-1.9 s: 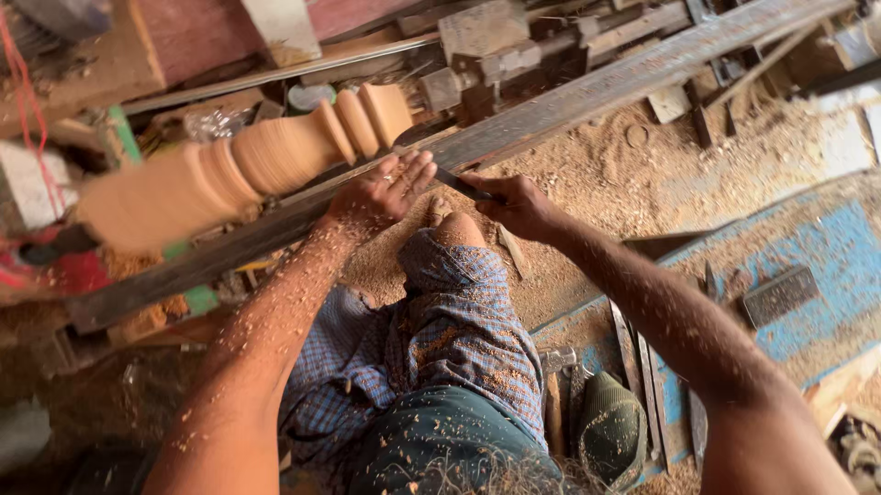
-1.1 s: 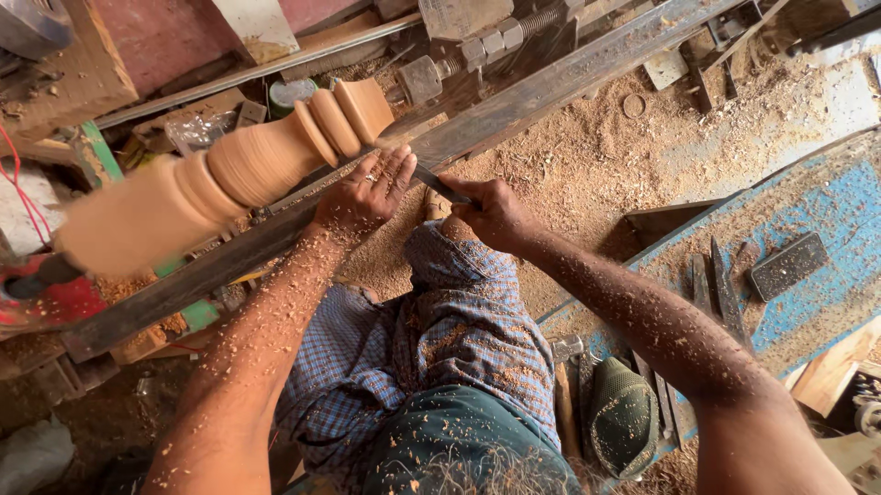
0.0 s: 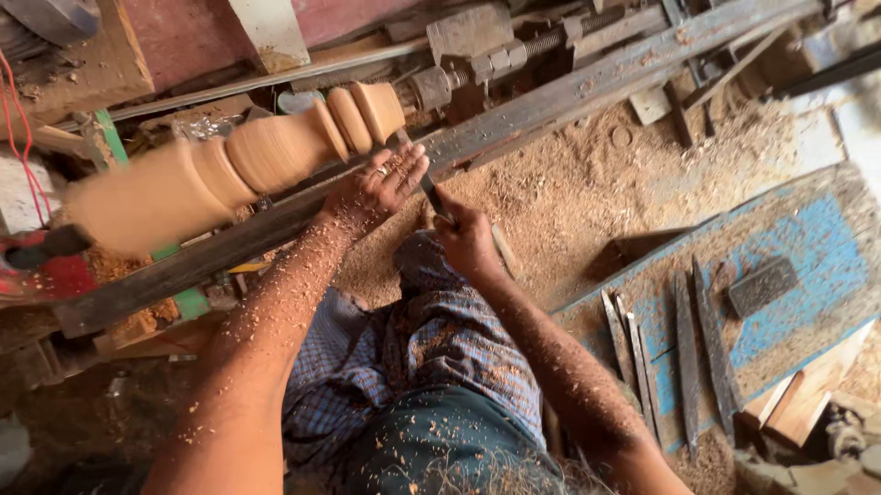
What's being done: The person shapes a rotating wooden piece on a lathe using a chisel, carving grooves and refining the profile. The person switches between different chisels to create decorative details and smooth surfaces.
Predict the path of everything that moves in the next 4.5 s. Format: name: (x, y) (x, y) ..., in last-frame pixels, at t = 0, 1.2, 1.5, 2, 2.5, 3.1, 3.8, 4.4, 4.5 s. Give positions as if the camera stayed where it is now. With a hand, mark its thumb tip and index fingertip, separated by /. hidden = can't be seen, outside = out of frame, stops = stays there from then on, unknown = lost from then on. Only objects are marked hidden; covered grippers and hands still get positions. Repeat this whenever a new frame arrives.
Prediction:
dark flat steel chisel: (432, 195) (431, 192) (445, 187) (454, 171) (442, 188) (439, 194) (531, 263) (686, 368) (688, 347)
left hand: (402, 178)/(423, 159) (400, 177)/(427, 150) (387, 159)/(412, 140) (395, 173)/(419, 149) (365, 146)/(398, 134) (379, 146)/(407, 134) (522, 296)/(520, 279) (351, 357)/(348, 340) (334, 372)/(326, 359)
right hand: (439, 223)/(439, 192) (429, 217)/(438, 184) (450, 213)/(448, 180) (476, 191)/(455, 165) (452, 216)/(451, 184) (447, 224)/(451, 191) (531, 257)/(530, 248) (685, 399)/(693, 388) (690, 375)/(696, 364)

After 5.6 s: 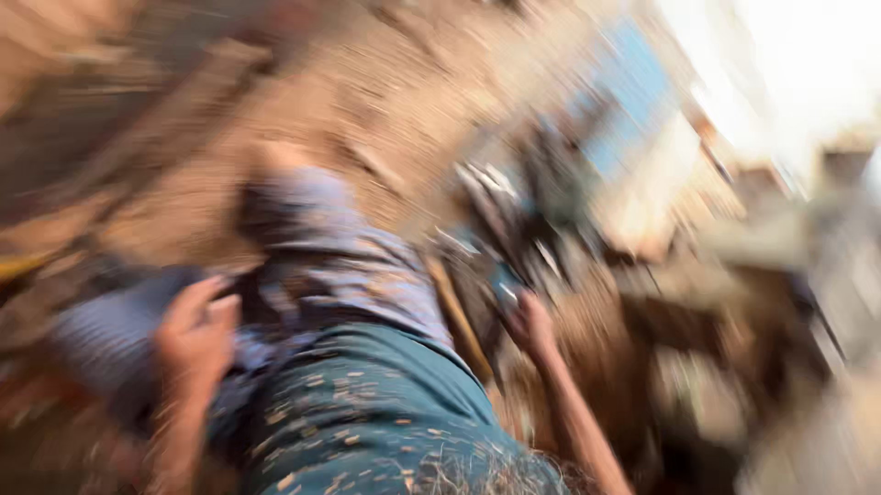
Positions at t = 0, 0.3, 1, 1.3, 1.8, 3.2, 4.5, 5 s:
chisel with teal band and pale handle: (507, 294) (454, 204) (252, 64) (250, 70) (249, 86) (253, 41) (320, 116) (247, 105)
left hand: (222, 298)/(216, 288) (270, 227)/(249, 190) (214, 85)/(225, 47) (224, 93)/(226, 49) (220, 83)/(225, 54) (211, 79)/(221, 30) (171, 21)/outside (207, 109)/(229, 70)
right hand: (509, 303)/(519, 287) (460, 236)/(456, 207) (285, 84)/(269, 61) (284, 91)/(272, 69) (274, 112)/(267, 88) (270, 49)/(253, 36) (336, 155)/(334, 119) (277, 164)/(258, 103)

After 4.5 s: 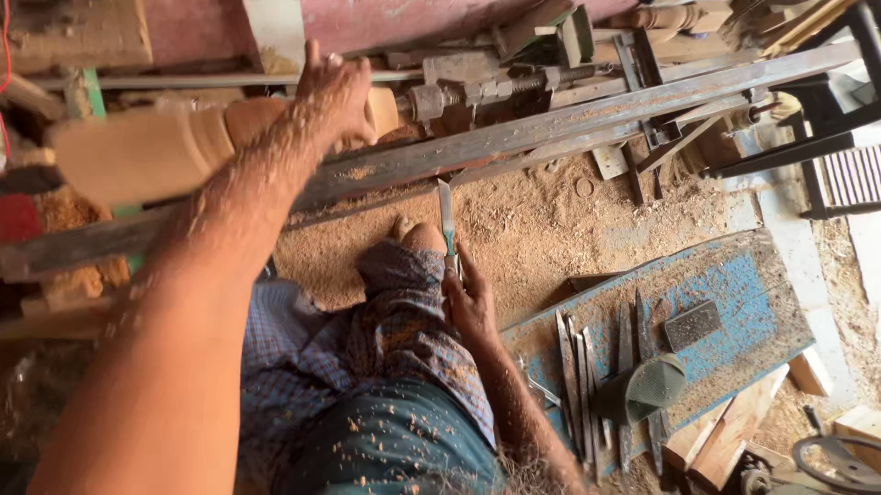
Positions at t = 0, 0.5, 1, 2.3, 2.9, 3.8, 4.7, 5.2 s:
chisel with teal band and pale handle: (449, 241) (399, 216) (354, 217) (376, 206) (399, 187) (406, 181) (369, 205) (417, 187)
left hand: (374, 142)/(362, 54) (370, 208)/(399, 189) (347, 205)/(367, 187) (354, 198)/(378, 174) (361, 191)/(386, 172) (367, 191)/(393, 169) (364, 185)/(369, 169) (367, 183)/(405, 170)
right hand: (449, 275)/(458, 245) (399, 264)/(409, 218) (340, 240)/(359, 209) (368, 232)/(379, 195) (414, 213)/(409, 186) (418, 223)/(411, 181) (366, 237)/(375, 194) (430, 202)/(420, 178)

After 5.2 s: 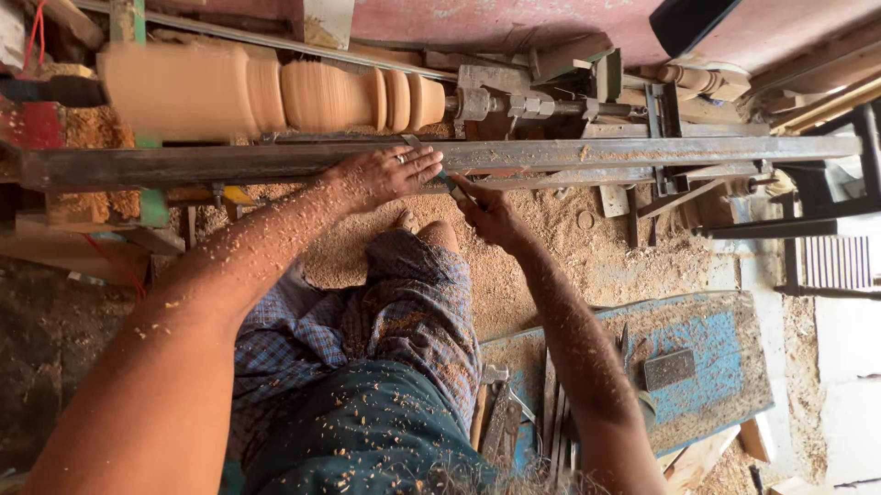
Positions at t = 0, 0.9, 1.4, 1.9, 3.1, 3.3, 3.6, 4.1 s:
chisel with teal band and pale handle: (449, 183) (426, 197) (410, 195) (395, 195) (406, 194) (414, 193) (420, 189) (437, 179)
left hand: (400, 170)/(440, 164) (418, 182)/(426, 162) (409, 192)/(417, 161) (399, 180)/(417, 164) (396, 171)/(420, 162) (400, 170)/(422, 157) (404, 172)/(426, 153) (415, 165)/(433, 149)
right hand: (459, 199)/(453, 175) (431, 217)/(436, 196) (404, 212)/(413, 190) (381, 204)/(403, 183) (396, 216)/(410, 188) (410, 215)/(418, 189) (421, 211)/(425, 185) (449, 198)/(441, 177)

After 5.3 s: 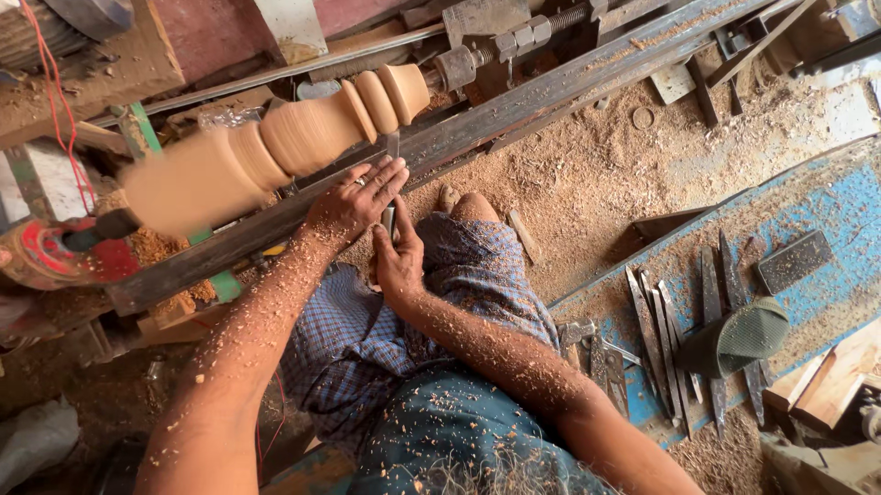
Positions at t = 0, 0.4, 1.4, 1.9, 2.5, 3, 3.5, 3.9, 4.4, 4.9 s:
chisel with teal band and pale handle: (390, 205) (389, 205) (427, 182) (442, 160) (444, 154) (441, 180) (415, 189) (418, 186) (427, 174) (444, 175)
left hand: (384, 195)/(404, 168) (387, 191)/(406, 168) (403, 177)/(421, 155) (405, 166)/(428, 143) (421, 167)/(431, 142) (428, 169)/(442, 150) (419, 173)/(427, 146) (416, 170)/(428, 141) (414, 160)/(429, 137) (421, 173)/(438, 150)
right hand: (377, 229)/(396, 193) (374, 228)/(396, 192) (433, 210)/(429, 177) (460, 186)/(444, 155) (466, 180)/(449, 150) (456, 199)/(449, 179) (403, 207)/(416, 177) (405, 206)/(419, 175) (431, 202)/(434, 171) (452, 215)/(460, 174)

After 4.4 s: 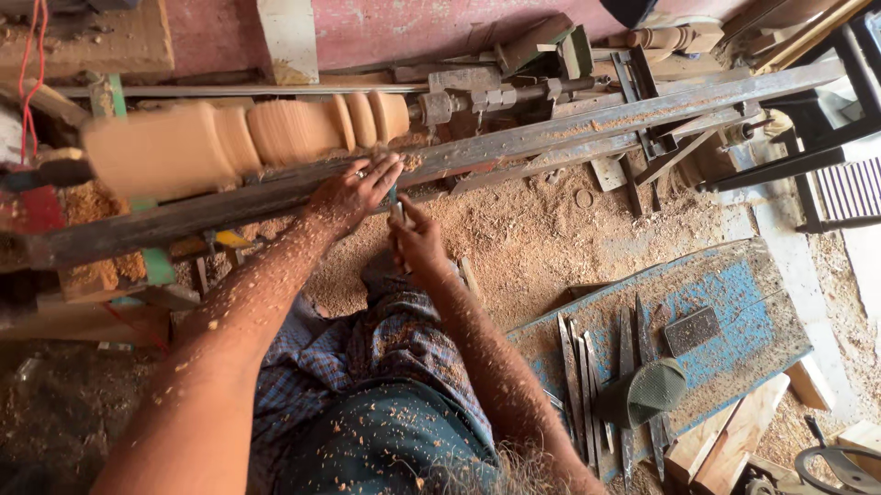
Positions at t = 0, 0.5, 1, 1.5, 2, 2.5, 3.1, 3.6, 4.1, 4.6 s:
chisel with teal band and pale handle: (392, 197) (408, 200) (394, 203) (397, 198) (397, 196) (396, 196) (396, 198) (402, 197) (420, 193) (428, 196)
left hand: (382, 182)/(400, 165) (387, 195)/(407, 177) (382, 196)/(404, 169) (383, 192)/(407, 166) (384, 191)/(408, 164) (388, 188)/(408, 163) (395, 185)/(405, 164) (393, 186)/(414, 161) (396, 217)/(425, 203) (401, 221)/(423, 186)
right hand: (392, 220)/(399, 195) (409, 236)/(424, 201) (384, 218)/(400, 193) (387, 215)/(403, 191) (388, 215)/(402, 190) (386, 215)/(403, 189) (386, 215)/(401, 190) (393, 212)/(410, 190) (435, 229)/(421, 215) (445, 208)/(432, 186)

